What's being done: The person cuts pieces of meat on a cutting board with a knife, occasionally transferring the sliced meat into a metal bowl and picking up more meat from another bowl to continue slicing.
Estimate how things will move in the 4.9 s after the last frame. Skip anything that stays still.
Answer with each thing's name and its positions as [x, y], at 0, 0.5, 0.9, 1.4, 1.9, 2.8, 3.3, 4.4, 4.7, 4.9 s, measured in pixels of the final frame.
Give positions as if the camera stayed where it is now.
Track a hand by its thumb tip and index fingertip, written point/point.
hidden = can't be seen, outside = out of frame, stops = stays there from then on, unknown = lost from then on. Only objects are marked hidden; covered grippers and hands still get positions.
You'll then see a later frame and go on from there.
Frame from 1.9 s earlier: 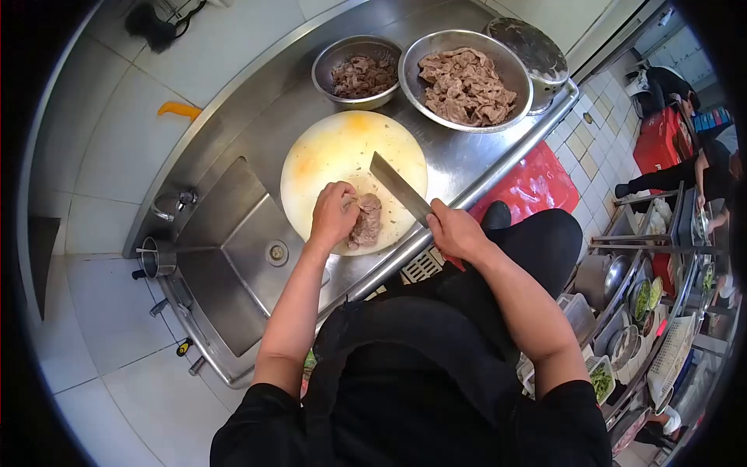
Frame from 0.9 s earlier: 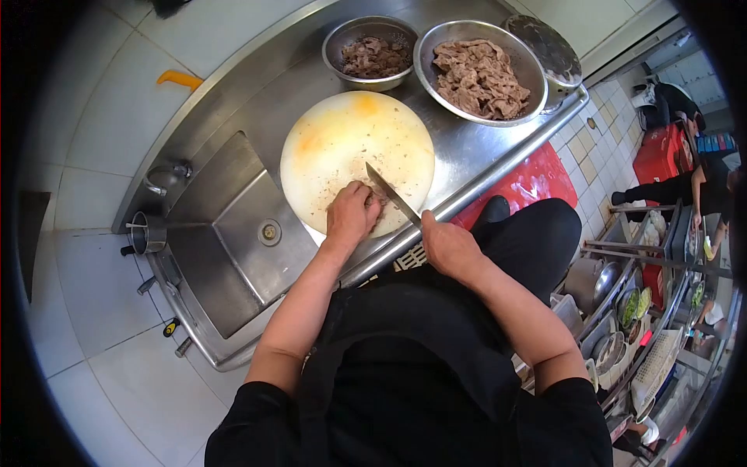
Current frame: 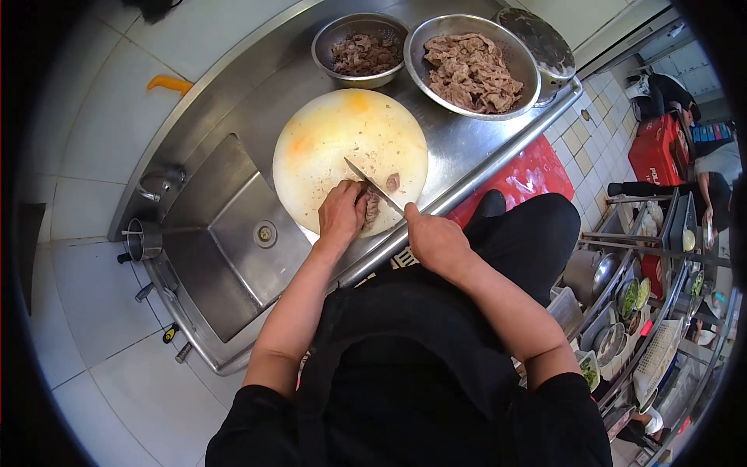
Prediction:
cleaver with wooden handle: [377, 189] [378, 187] [369, 195] [373, 197] [380, 190] [358, 182] [370, 210] [362, 213] [348, 195] [360, 196]
chunk of cooked meat: [369, 207] [367, 208] [367, 210] [366, 211] [357, 199] [356, 206] [356, 209] [356, 215] [355, 215] [349, 217]
left hand: [367, 197]/[365, 187] [359, 198]/[357, 191] [364, 207]/[358, 197] [364, 207]/[358, 195] [357, 225]/[352, 201] [352, 211]/[351, 195] [353, 212]/[349, 200] [358, 221]/[350, 208] [359, 225]/[352, 210] [350, 225]/[345, 208]
right hand: [419, 233]/[418, 220] [411, 219]/[414, 211] [413, 230]/[415, 223] [414, 233]/[412, 223] [422, 228]/[421, 219] [398, 215]/[398, 207] [419, 246]/[414, 234] [405, 255]/[403, 243] [392, 225]/[391, 218] [404, 233]/[402, 222]

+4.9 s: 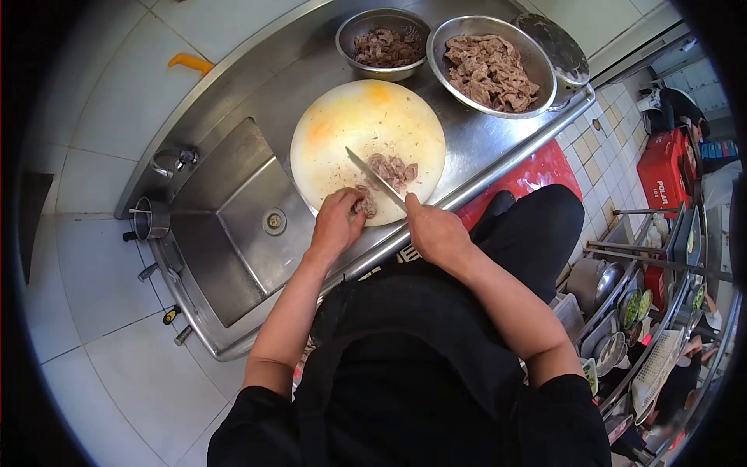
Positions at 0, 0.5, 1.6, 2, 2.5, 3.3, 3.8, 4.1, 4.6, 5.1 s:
cleaver with wooden handle: [378, 182] [380, 206] [365, 193] [382, 216] [356, 197] [436, 134] [431, 144] [430, 141] [432, 140] [437, 142]
chunk of cooked meat: [365, 204] [369, 208] [367, 211] [365, 204] [361, 212] [403, 172] [371, 144] [356, 110] [406, 40] [406, 40]
left hand: [366, 212]/[361, 195] [366, 211]/[363, 200] [362, 215]/[358, 208] [360, 214]/[356, 207] [360, 218]/[357, 210] [419, 182]/[407, 154] [375, 142]/[371, 143] [348, 83]/[355, 83] [411, 20]/[402, 24] [481, 98]/[470, 82]
right hand: [420, 221]/[418, 211] [426, 244]/[424, 235] [407, 221]/[404, 210] [423, 245]/[424, 236] [401, 225]/[398, 216] [464, 160]/[470, 157] [462, 172]/[465, 168] [464, 170]/[464, 166] [466, 167]/[464, 163] [474, 167]/[462, 159]

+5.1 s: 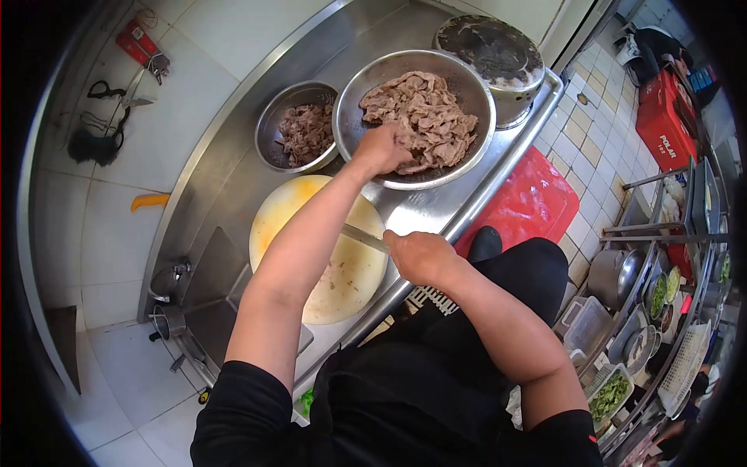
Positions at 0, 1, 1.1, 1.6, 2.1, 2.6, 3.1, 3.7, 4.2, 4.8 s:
cleaver with wooden handle: [364, 238] [355, 239] [354, 240] [331, 269] [315, 277] [333, 286] [348, 293] [304, 284] [337, 296] [293, 290]
long strip of cooked meat: [403, 138] [321, 285] [324, 286] [311, 283] [314, 286] [313, 288] [309, 290] [305, 289] [309, 294] [313, 301]
left hand: [411, 159]/[397, 141] [308, 299]/[298, 289] [306, 302]/[296, 294] [323, 292]/[327, 283] [337, 296]/[338, 285] [334, 297]/[334, 288] [333, 297]/[332, 288] [325, 299]/[323, 291] [309, 302]/[304, 288] [319, 310]/[312, 294]
right hand: [408, 255]/[398, 244] [394, 258]/[398, 247] [393, 260]/[397, 249] [371, 289]/[376, 279] [367, 298]/[358, 284] [382, 310]/[380, 300] [395, 317]/[392, 306] [349, 310]/[342, 292] [381, 324]/[382, 313] [339, 314]/[334, 301]

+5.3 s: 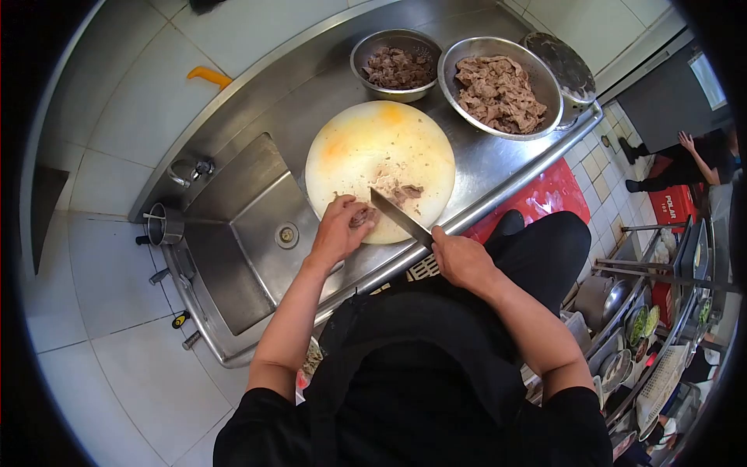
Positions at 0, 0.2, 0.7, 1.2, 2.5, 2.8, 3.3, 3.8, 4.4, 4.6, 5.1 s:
cleaver with wooden handle: [403, 219] [391, 207] [347, 196] [370, 212] [402, 216] [369, 205] [374, 218] [358, 206] [373, 222] [383, 228] [382, 210]
left hand: [369, 226]/[364, 207] [355, 224]/[354, 209] [359, 227]/[360, 214] [357, 224]/[353, 210] [355, 226]/[350, 209] [355, 231]/[354, 212] [361, 227]/[358, 213] [358, 229]/[354, 216] [361, 229]/[358, 216] [361, 229]/[357, 216] [355, 230]/[351, 216]
right hand: [441, 249]/[442, 241] [430, 242]/[433, 235] [390, 225]/[391, 220] [413, 246]/[411, 237] [434, 249]/[438, 243] [412, 239]/[412, 232] [415, 249]/[413, 240] [398, 237]/[400, 232] [414, 254]/[413, 248] [424, 259]/[425, 254] [417, 244]/[423, 240]

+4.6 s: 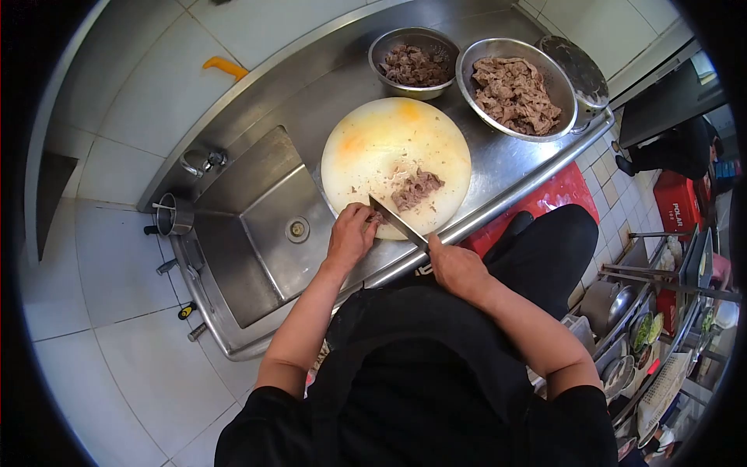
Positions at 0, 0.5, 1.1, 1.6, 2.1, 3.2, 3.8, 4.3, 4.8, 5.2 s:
cleaver with wooden handle: [399, 224] [399, 205] [386, 217] [395, 217] [468, 187] [462, 89] [440, 150] [441, 173] stops
long strip of cooked meat: [377, 217] [370, 216] [372, 217] [409, 190] [416, 187] [418, 46] [436, 61] [436, 61] hidden hidden
broad flat piece of cooked meat: hidden hidden hidden hidden hidden hidden hidden [489, 83] [488, 66] [424, 112]
left hand: [376, 224]/[373, 211] [370, 225]/[367, 210] [374, 221]/[371, 211] [362, 207]/[357, 201] [423, 201]/[389, 172] [422, 35]/[413, 33] [445, 32]/[440, 22] [483, 84]/[491, 72] [478, 55]/[483, 56] [414, 97]/[417, 96]
right hand: [439, 256]/[439, 251] [433, 240]/[439, 237] [427, 248]/[427, 243] [432, 247]/[434, 243] [480, 212]/[485, 218] [479, 125]/[480, 131] [480, 177]/[473, 174] [474, 193]/[461, 184] [486, 190]/[474, 187] [484, 184]/[478, 184]

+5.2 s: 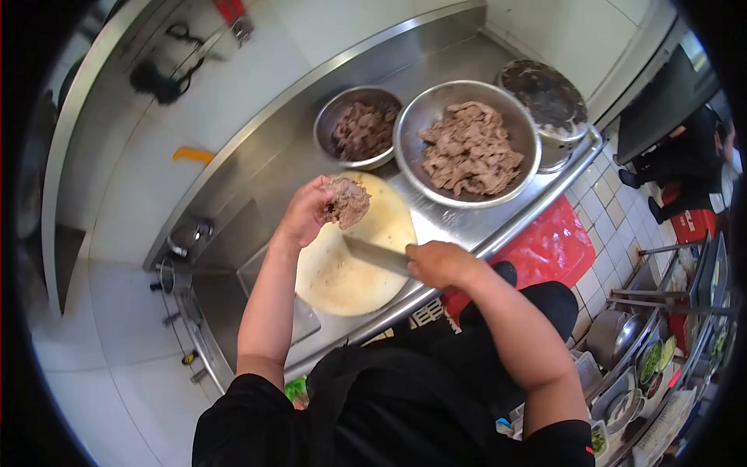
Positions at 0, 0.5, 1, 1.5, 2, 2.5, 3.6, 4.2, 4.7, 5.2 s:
cleaver with wooden handle: [378, 256] [381, 262] [352, 284] [356, 301] [342, 277] [340, 272] [347, 301] [338, 301] [337, 293] [341, 310]
broad flat piece of cooked meat: [345, 202] [354, 288] [349, 292] [355, 291] [353, 288] [353, 287] [342, 296] [337, 299] [339, 300] [338, 308]
left hand: [331, 190]/[338, 185] [337, 305]/[345, 296] [342, 309]/[343, 287] [347, 305]/[348, 285] [350, 304]/[347, 286] [350, 301]/[348, 285] [339, 300]/[338, 290] [334, 304]/[333, 293] [336, 303]/[335, 294] [331, 307]/[329, 295]
right hand: [418, 266]/[418, 262] [417, 274]/[423, 266] [376, 321]/[383, 314] [384, 340]/[389, 333] [373, 310]/[374, 300] [371, 304]/[373, 295] [381, 337]/[385, 329] [377, 336]/[378, 328] [374, 323]/[374, 314] [375, 344]/[380, 336]

